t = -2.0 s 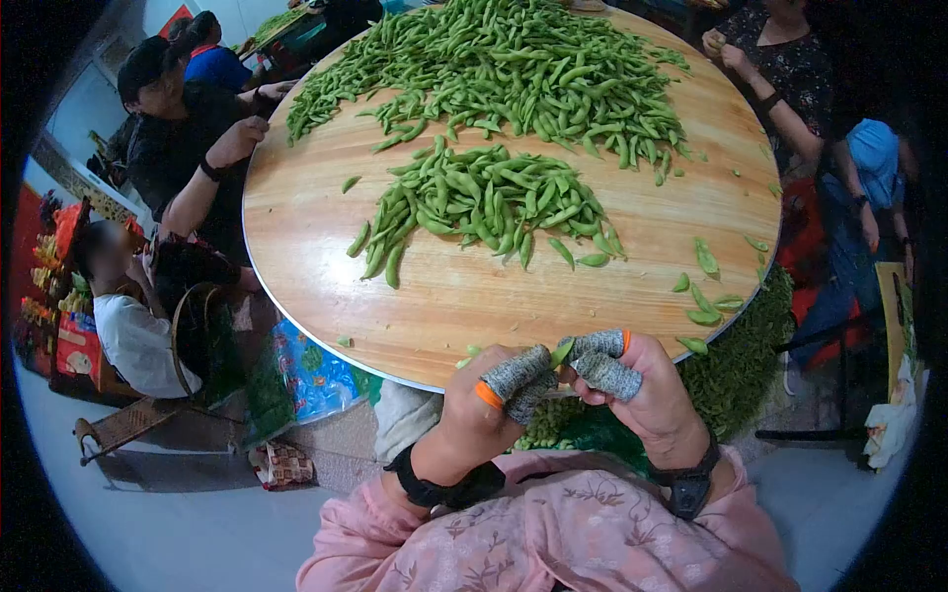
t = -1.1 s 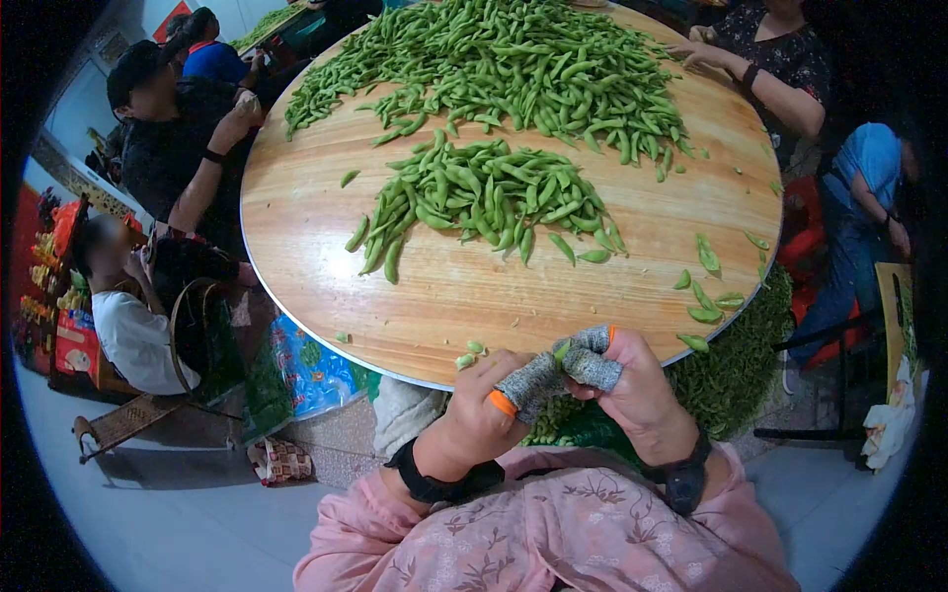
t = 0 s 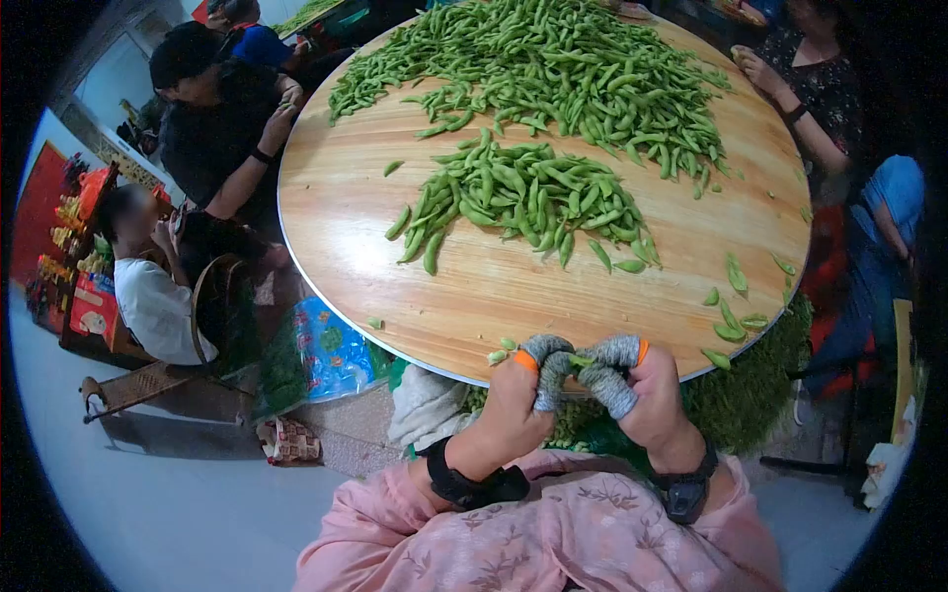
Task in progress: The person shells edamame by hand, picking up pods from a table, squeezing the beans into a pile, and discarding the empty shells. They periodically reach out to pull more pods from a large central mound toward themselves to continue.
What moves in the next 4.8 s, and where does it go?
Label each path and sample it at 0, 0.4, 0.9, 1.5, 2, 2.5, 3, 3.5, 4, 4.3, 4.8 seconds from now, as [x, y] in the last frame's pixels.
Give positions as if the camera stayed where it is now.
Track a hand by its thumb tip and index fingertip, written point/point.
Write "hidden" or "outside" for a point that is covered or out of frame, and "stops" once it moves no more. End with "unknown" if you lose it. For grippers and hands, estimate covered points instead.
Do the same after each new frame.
green edamame pod: [431, 253] [431, 253] [432, 241] [589, 348] [590, 353] [589, 353] [579, 353] [576, 356] [577, 375] [601, 355] [695, 331]
left hand: [561, 374]/[565, 347] [563, 384]/[569, 369] [427, 271]/[415, 265] [565, 369]/[568, 369] [564, 377]/[567, 372] [574, 379]/[570, 373] [577, 369]/[571, 374] [551, 368]/[553, 358] [565, 387]/[563, 381] [552, 379]/[567, 356] [391, 312]/[384, 287]
right hand: [591, 374]/[585, 365] [585, 384]/[575, 375] [755, 329]/[759, 310] [608, 357]/[593, 358] [603, 359]/[593, 358] [596, 365]/[589, 366] [590, 366]/[581, 364] [592, 366]/[587, 359] [588, 388]/[578, 381] [618, 358]/[611, 345] [696, 345]/[702, 320]

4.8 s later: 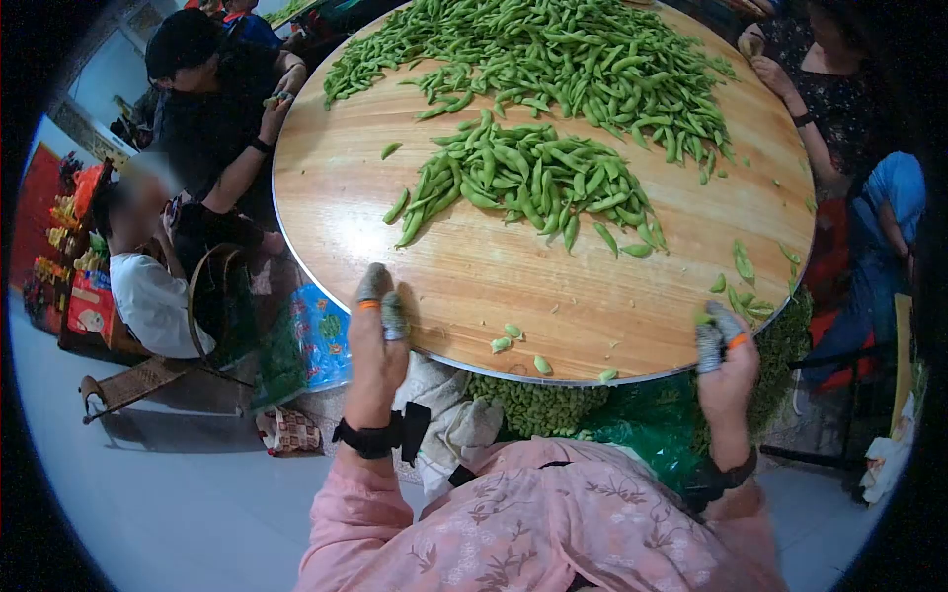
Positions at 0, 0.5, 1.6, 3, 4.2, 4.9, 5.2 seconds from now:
left hand: [390, 299]/[383, 273] [554, 399]/[538, 334] [480, 219]/[485, 205] [542, 375]/[552, 354] [569, 366]/[562, 383] [574, 372]/[578, 364] [544, 318]/[534, 304]
right hand: [705, 332]/[711, 307] [583, 387]/[580, 370] [663, 336]/[658, 313] [592, 346]/[580, 345] [584, 364]/[578, 361] [592, 367]/[584, 357] [750, 336]/[756, 306]

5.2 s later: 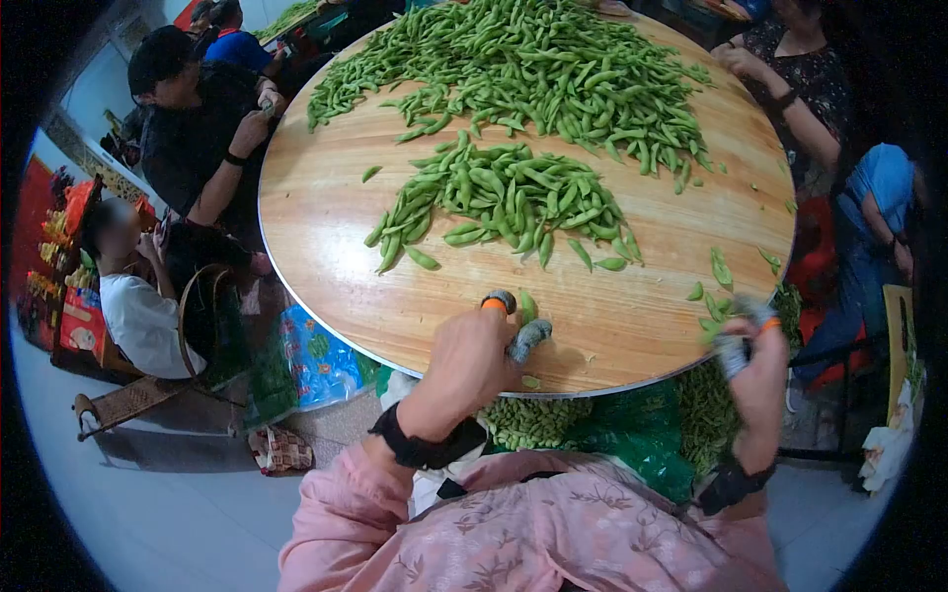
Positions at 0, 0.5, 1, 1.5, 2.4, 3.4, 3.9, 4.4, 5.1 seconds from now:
green edamame pod: [526, 308] [578, 362] [563, 370] [562, 384] [554, 379] [621, 368] hidden hidden hidden
green edamame pod: [422, 258] [422, 258] [422, 258] [422, 258] [422, 258] [422, 258] [430, 247] [581, 360] [586, 373]
left hand: [519, 334]/[510, 321] [571, 392]/[560, 379] [558, 395]/[566, 386] [550, 407]/[553, 397] [530, 362]/[545, 387] [485, 369]/[503, 351] [427, 276]/[415, 274] [557, 385]/[558, 386] [567, 402]/[566, 399]
right hand: [727, 341]/[732, 312] [604, 354]/[586, 342] [589, 363]/[571, 363] [576, 377]/[568, 386] [578, 393]/[567, 377] [643, 371]/[636, 355] [725, 330]/[725, 311] [606, 357]/[587, 355] [613, 364]/[594, 364]

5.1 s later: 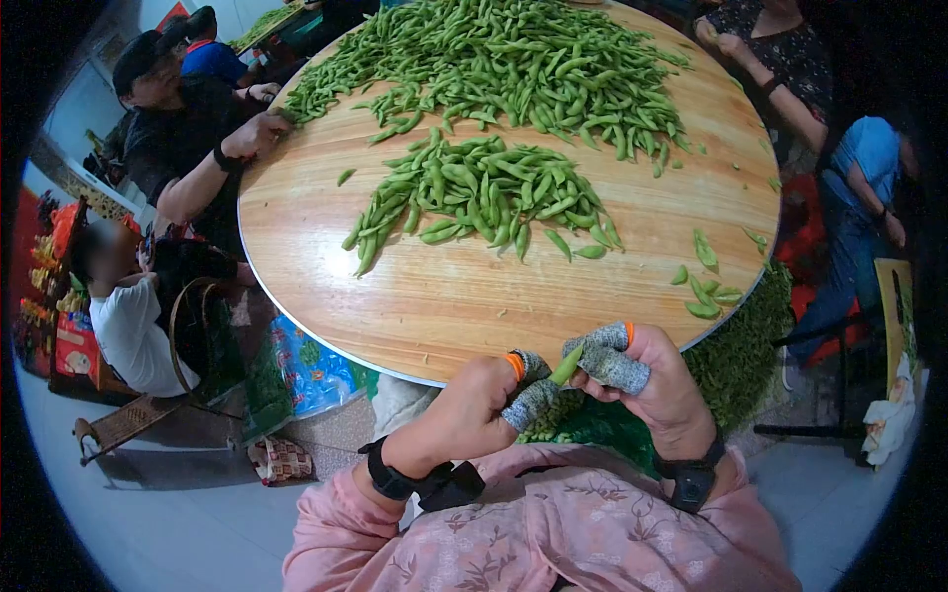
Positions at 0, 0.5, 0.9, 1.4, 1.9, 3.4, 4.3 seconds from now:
green edamame pod: [566, 366] [563, 364] [559, 364] [546, 389] [603, 358] hidden hidden
green edamame pod: [366, 258] [366, 258] [366, 258] [366, 258] [366, 258] [535, 327] [552, 340]
left hand: [548, 396]/[548, 393] [538, 386]/[539, 373] [540, 373]/[546, 390] [531, 385]/[533, 398] [486, 365]/[495, 346] [541, 354]/[545, 375] [518, 392]/[519, 370]
right hand: [594, 355]/[574, 356] [576, 360]/[564, 358] [582, 369]/[566, 361] [569, 389]/[558, 379] [626, 355]/[620, 334] [572, 329]/[568, 306] [567, 361]/[555, 360]

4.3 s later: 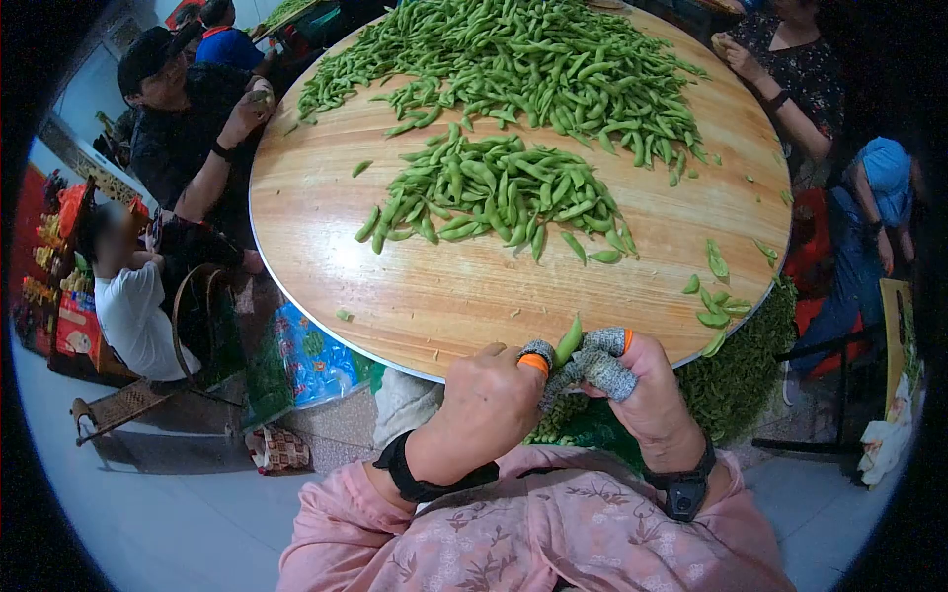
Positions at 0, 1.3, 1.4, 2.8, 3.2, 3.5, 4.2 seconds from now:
green edamame pod: [569, 342] [553, 355] [548, 352] [684, 299] hidden hidden hidden
bunch of empty edamame shells: [715, 308] [715, 308] [715, 308] [715, 308] [715, 308] [736, 301] hidden
left hand: [529, 393]/[532, 371] [537, 349]/[546, 370] [540, 353]/[548, 363] [392, 331]/[405, 301] [445, 313]/[455, 281] [579, 440]/[616, 409] [361, 236]/[349, 233]
right hand: [582, 365]/[570, 363] [568, 376]/[562, 368] [566, 368]/[561, 363] [702, 304]/[704, 277] [747, 304]/[749, 285] [685, 288]/[684, 266] [689, 330]/[691, 307]

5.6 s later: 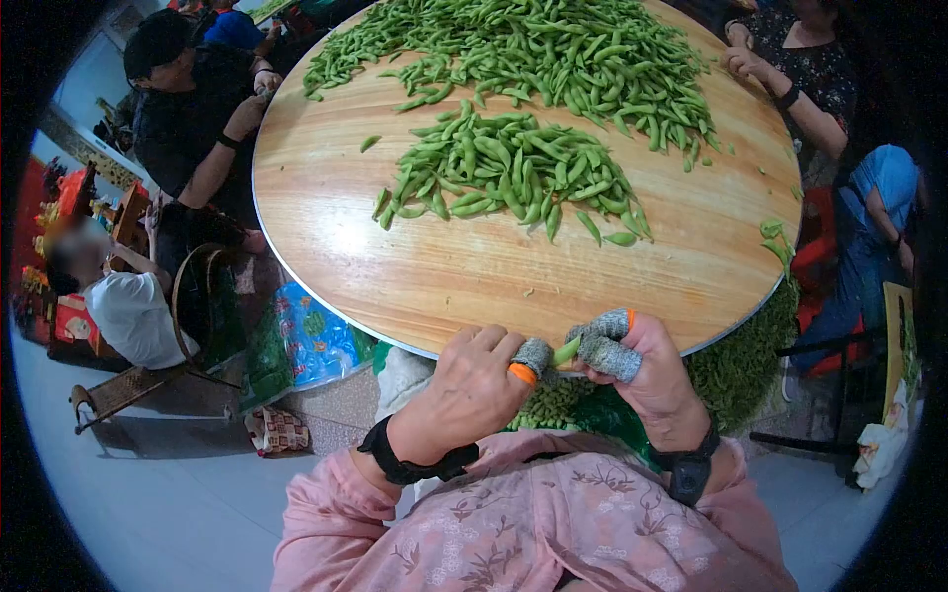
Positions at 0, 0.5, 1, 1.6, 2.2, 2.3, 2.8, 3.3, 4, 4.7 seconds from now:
left hand: [511, 384]/[529, 356] [555, 367]/[556, 363] [563, 358]/[561, 360] [535, 373]/[549, 356] [532, 367]/[533, 328] [543, 368]/[544, 342] [530, 355]/[543, 337] [557, 367]/[567, 345] [510, 218]/[498, 210] [507, 223]/[499, 214]
right hand: [588, 347]/[574, 342] [585, 352]/[572, 348] [581, 365]/[570, 356] [580, 346]/[573, 330] [585, 343]/[579, 337] [584, 347]/[577, 338] [575, 344]/[568, 336] [574, 356]/[564, 348] [800, 326]/[804, 317] [636, 326]/[632, 304]

